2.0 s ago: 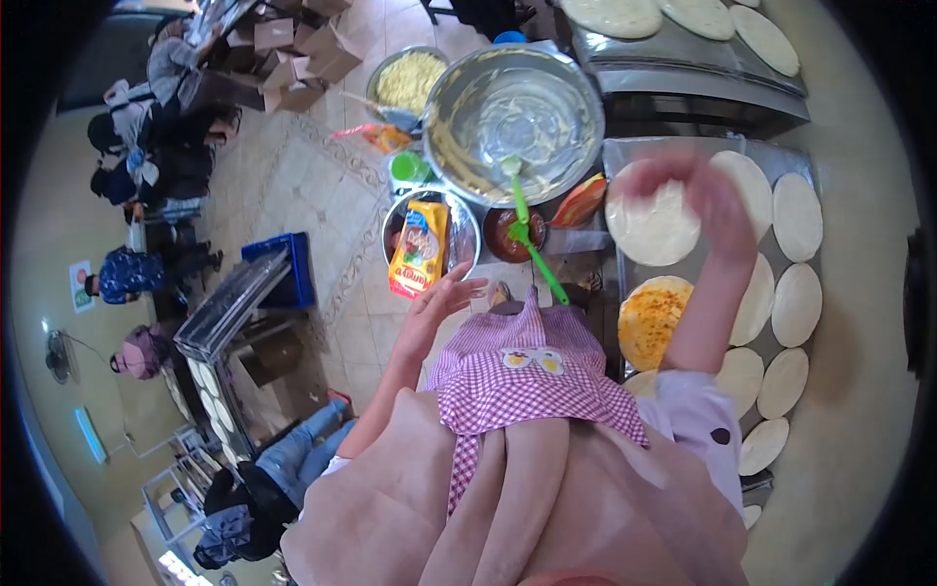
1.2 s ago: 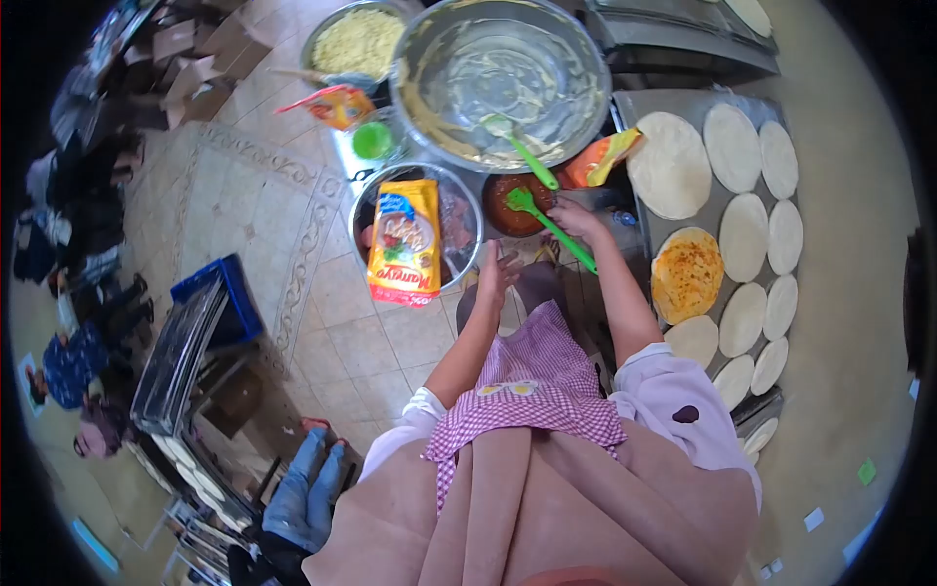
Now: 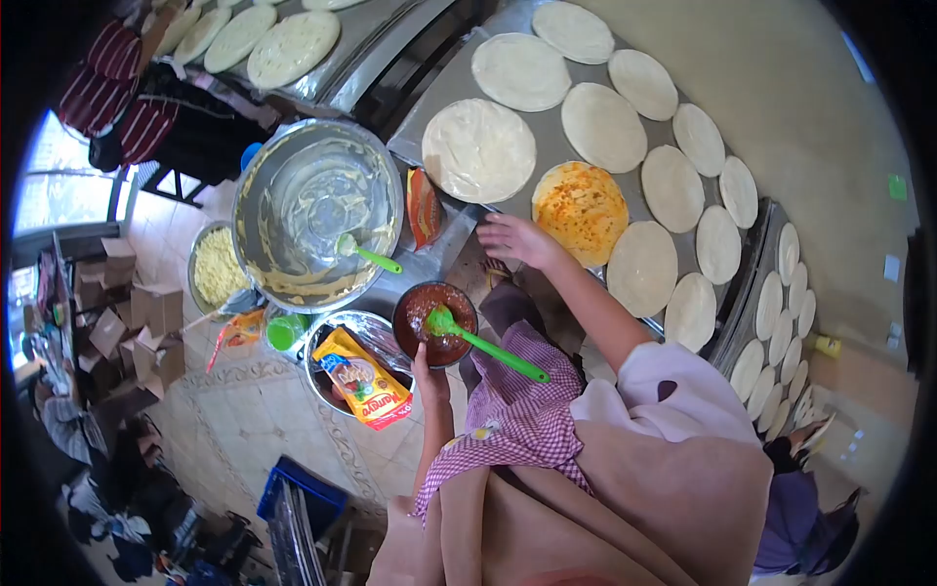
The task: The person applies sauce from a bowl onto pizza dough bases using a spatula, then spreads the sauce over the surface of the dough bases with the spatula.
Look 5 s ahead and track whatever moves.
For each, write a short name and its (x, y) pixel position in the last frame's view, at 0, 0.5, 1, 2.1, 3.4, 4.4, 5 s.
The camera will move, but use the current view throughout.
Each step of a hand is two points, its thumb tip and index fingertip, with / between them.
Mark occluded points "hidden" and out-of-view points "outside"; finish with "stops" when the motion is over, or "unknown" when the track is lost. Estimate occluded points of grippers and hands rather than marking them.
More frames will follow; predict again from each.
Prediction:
small dark sauce bowl: (435, 324) (445, 327) (514, 296) (468, 237) (547, 211) (492, 212) (585, 257)
green sauce spatula: (486, 346) (488, 370) (551, 349) (504, 289) (652, 289) (606, 286) (651, 337)
left hand: (418, 346)/(423, 330) (428, 352)/(438, 335) (516, 319)/(517, 297) (475, 248)/(474, 236) (558, 206)/(547, 201) (490, 219)/(489, 208) (607, 291)/(592, 267)
right hand: (495, 214)/(482, 223) (509, 335)/(522, 341) (620, 313)/(603, 322) (578, 251)/(565, 243) (669, 330)/(674, 316) (625, 329)/(631, 318) (682, 424)/(690, 408)

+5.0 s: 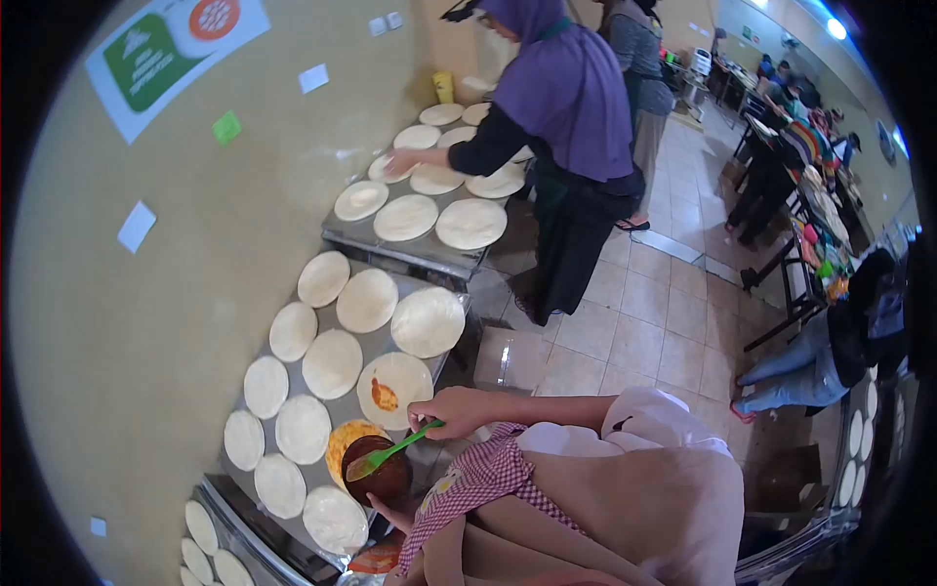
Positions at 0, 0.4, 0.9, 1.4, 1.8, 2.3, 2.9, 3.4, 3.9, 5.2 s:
small dark sauce bowl: (376, 472) (416, 418) (416, 414) (405, 410) (405, 403) (421, 364) (407, 341) (408, 358) (394, 426) (397, 353)
green sauce spatula: (394, 450) (473, 397) (491, 388) (482, 381) (477, 365) (464, 323) (443, 311) (443, 339) (407, 359) (431, 336)
left hand: (366, 496)/(370, 483) (402, 443)/(405, 432) (398, 434)/(406, 421) (390, 432)/(398, 423) (390, 422)/(400, 416) (407, 385)/(404, 378) (386, 355)/(394, 355) (390, 372)/(397, 371) (379, 442)/(391, 440) (375, 360)/(383, 364)
right hand: (430, 436)/(422, 425) (498, 388)/(490, 372) (518, 374)/(508, 359) (507, 363)/(498, 354) (505, 352)/(494, 343) (498, 321)/(492, 311) (478, 305)/(472, 294) (475, 336)/(471, 325) (437, 354)/(429, 343) (457, 344)/(458, 337)

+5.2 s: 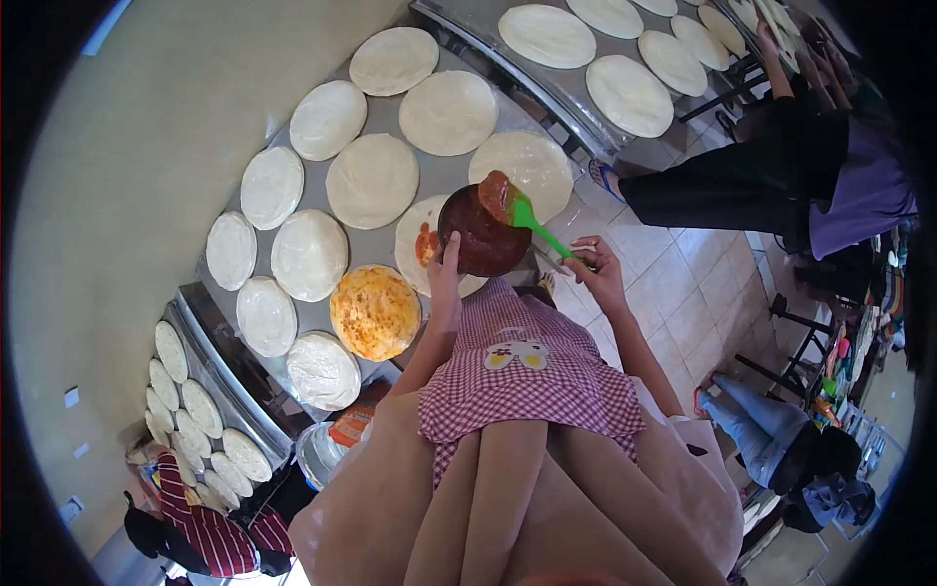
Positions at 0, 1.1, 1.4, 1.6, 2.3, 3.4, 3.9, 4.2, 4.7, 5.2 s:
small dark sauce bowl: (485, 230) (517, 187) (473, 156) (435, 155) (428, 123) (365, 106) (351, 120) (324, 146) (312, 167) (332, 154)
green sauce spatula: (539, 229) (558, 197) (518, 157) (489, 115) (466, 127) (405, 76) (383, 124) (344, 112) (342, 101) (370, 150)
left hand: (453, 235)/(455, 230) (493, 192)/(496, 196) (442, 162)/(450, 167) (405, 165)/(416, 167) (406, 129)/(410, 134) (343, 117)/(358, 119) (329, 133)/(340, 135) (300, 166)/(319, 164) (290, 186)/(309, 183) (314, 167)/(319, 170)
right hand: (570, 261)/(573, 249) (589, 214)/(589, 198) (554, 175)/(553, 163) (522, 132)/(526, 118) (495, 135)/(494, 120) (440, 73)/(439, 59) (412, 125)/(411, 120) (379, 113)/(378, 109) (372, 104)/(374, 101) (398, 150)/(400, 142)

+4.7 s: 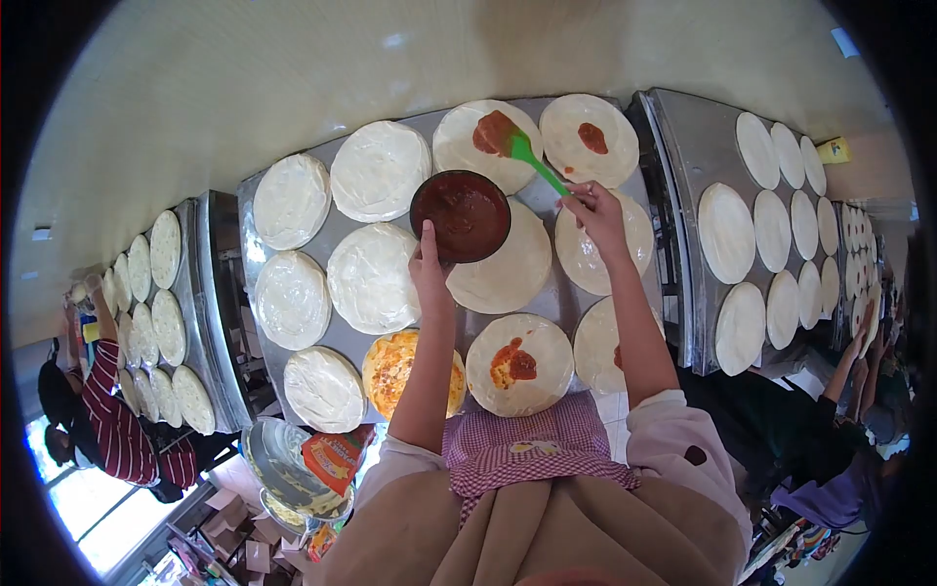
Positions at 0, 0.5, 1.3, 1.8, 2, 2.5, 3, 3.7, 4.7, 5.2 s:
small dark sauce bowl: (460, 217) (499, 233) (424, 334) (535, 384) (550, 404) (505, 426) (377, 417) (334, 414) (338, 457) (292, 397)
green sauce spatula: (537, 166) (536, 253) (551, 279) (579, 398) (572, 413) (543, 431) (392, 332) (382, 402) (359, 445) (326, 394)
left hand: (425, 225)/(440, 225) (474, 238)/(468, 231) (388, 347)/(407, 342) (509, 399)/(507, 383) (525, 418)/(521, 398) (466, 450)/(480, 422) (345, 433)/(364, 412) (322, 431)/(321, 414) (325, 480)/(337, 461) (279, 414)/(285, 401)
right hand: (566, 200)/(569, 195) (564, 281)/(569, 272) (584, 314)/(591, 305) (605, 419)/(611, 407) (599, 433)/(599, 421) (582, 449)/(582, 440) (433, 347)/(433, 339) (414, 416)/(415, 404) (391, 450)/(387, 434) (355, 408)/(355, 399)

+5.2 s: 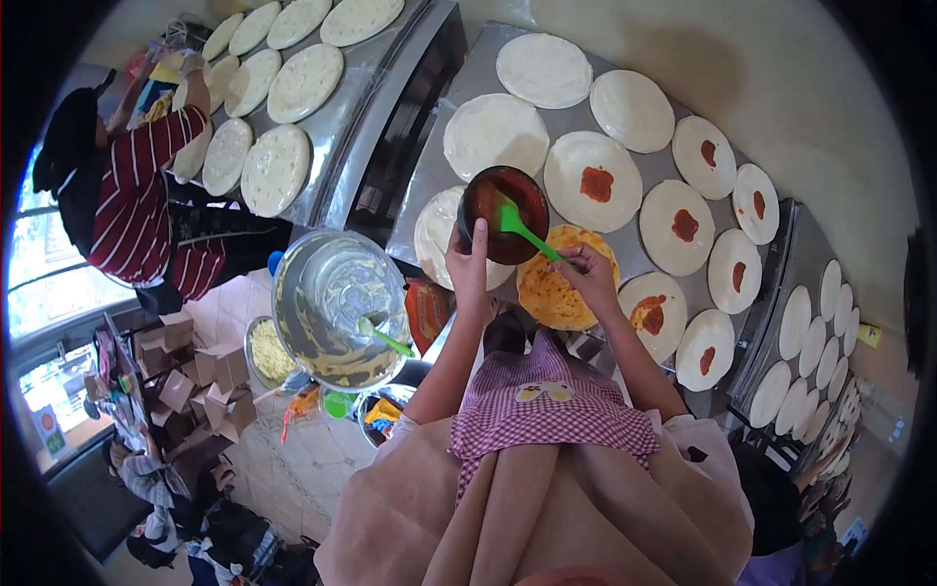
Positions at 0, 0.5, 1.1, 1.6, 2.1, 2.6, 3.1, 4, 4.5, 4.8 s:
small dark sauce bowl: (504, 214) (474, 187) (538, 149) (530, 114) (540, 106) (609, 123) (605, 130) (649, 147) (609, 162) (577, 258)
green sauce spatula: (530, 236) (543, 145) (559, 178) (578, 107) (602, 113) (613, 154) (671, 125) (684, 163) (689, 147) (699, 149)
left hand: (481, 221)/(475, 215) (438, 194)/(458, 202) (526, 152)/(511, 146) (503, 111)/(515, 123) (519, 105)/(519, 111) (601, 120)/(582, 117) (588, 122)/(586, 133) (634, 137)/(633, 153) (587, 163)/(585, 174) (539, 261)/(551, 253)
right hand: (559, 265)/(560, 257) (577, 174)/(581, 167) (583, 206)/(586, 199) (603, 138)/(604, 135) (631, 138)/(633, 136) (632, 186)/(631, 183) (687, 157)/(692, 151) (695, 200)/(695, 197) (702, 184)/(705, 175) (696, 178)/(694, 174)

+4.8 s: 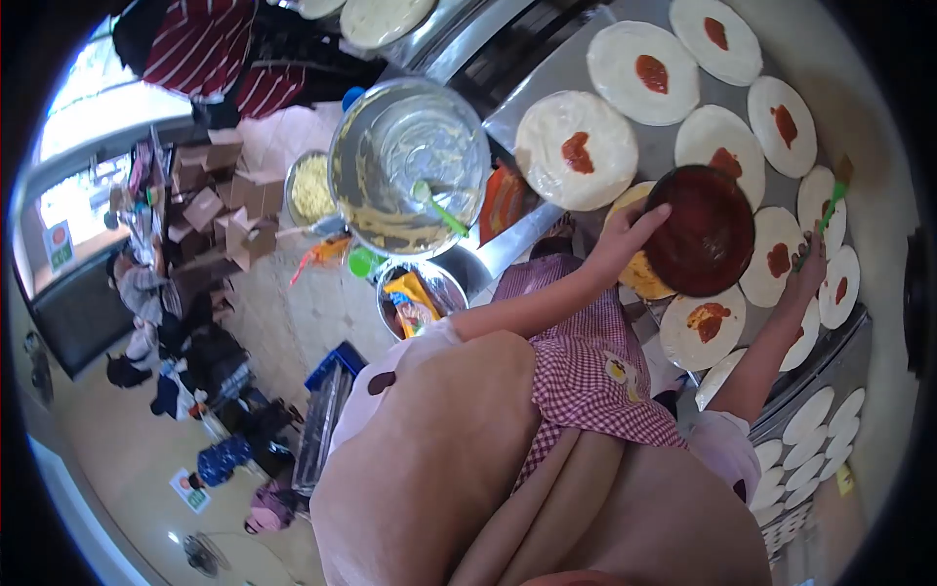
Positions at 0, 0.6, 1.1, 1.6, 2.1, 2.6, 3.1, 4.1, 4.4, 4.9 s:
small dark sauce bowl: (698, 230) (504, 308) (485, 264) (476, 259) stops
green sauce spatula: (830, 205) (746, 225) (568, 208) (576, 154) (600, 144) (611, 152) (580, 208) (641, 230) (600, 241) (593, 206)
left hand: (664, 210)/(670, 208) (477, 319)/(492, 306) (465, 287)/(482, 274) (464, 276)/(488, 274) (462, 278)/(489, 273) (466, 284)/(483, 277) (475, 286)/(487, 281) (476, 351)/(489, 341) (469, 369)/(477, 358) (454, 371)/(458, 360)
right hand: (815, 228)/(813, 223) (729, 266)/(729, 249) (589, 251)/(595, 238) (592, 205)/(600, 192) (626, 193)/(627, 175) (635, 197)/(638, 180) (603, 248)/(606, 231) (663, 265)/(666, 247) (628, 273)/(631, 257) (604, 244)/(610, 227)

